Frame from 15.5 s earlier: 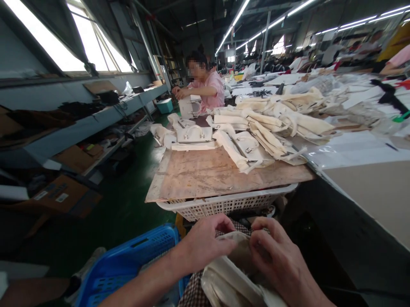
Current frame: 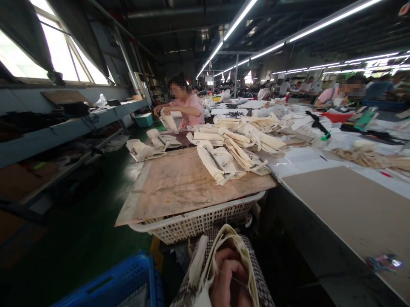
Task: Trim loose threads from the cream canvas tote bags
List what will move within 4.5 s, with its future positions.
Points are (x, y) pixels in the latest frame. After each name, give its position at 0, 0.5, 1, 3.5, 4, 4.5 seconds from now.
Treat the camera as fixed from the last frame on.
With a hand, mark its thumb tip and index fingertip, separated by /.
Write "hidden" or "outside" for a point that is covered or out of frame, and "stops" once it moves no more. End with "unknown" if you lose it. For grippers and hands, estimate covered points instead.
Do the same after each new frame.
cream canvas tote bag: hidden (220, 285) (225, 294) (206, 274) (206, 280) (208, 289)

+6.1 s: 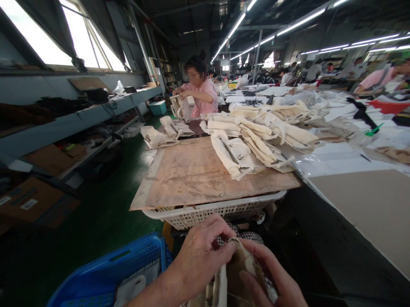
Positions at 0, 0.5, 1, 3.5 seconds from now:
cream canvas tote bag: (231, 280) (232, 300) outside (244, 305)
left hand: (229, 246)/(237, 246) (223, 237)/(225, 248) (245, 262)/(257, 256) (261, 264)/(257, 268)

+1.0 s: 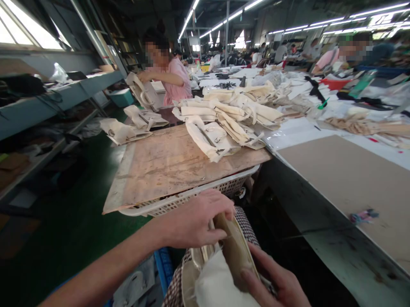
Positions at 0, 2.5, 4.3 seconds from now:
cream canvas tote bag: (221, 269) (223, 265) (220, 249)
left hand: (221, 231)/(230, 224) (235, 229)/(232, 233) (232, 228)/(229, 222)
right hand: (245, 273)/(240, 244) (247, 266)/(237, 243) (232, 246)/(232, 220)

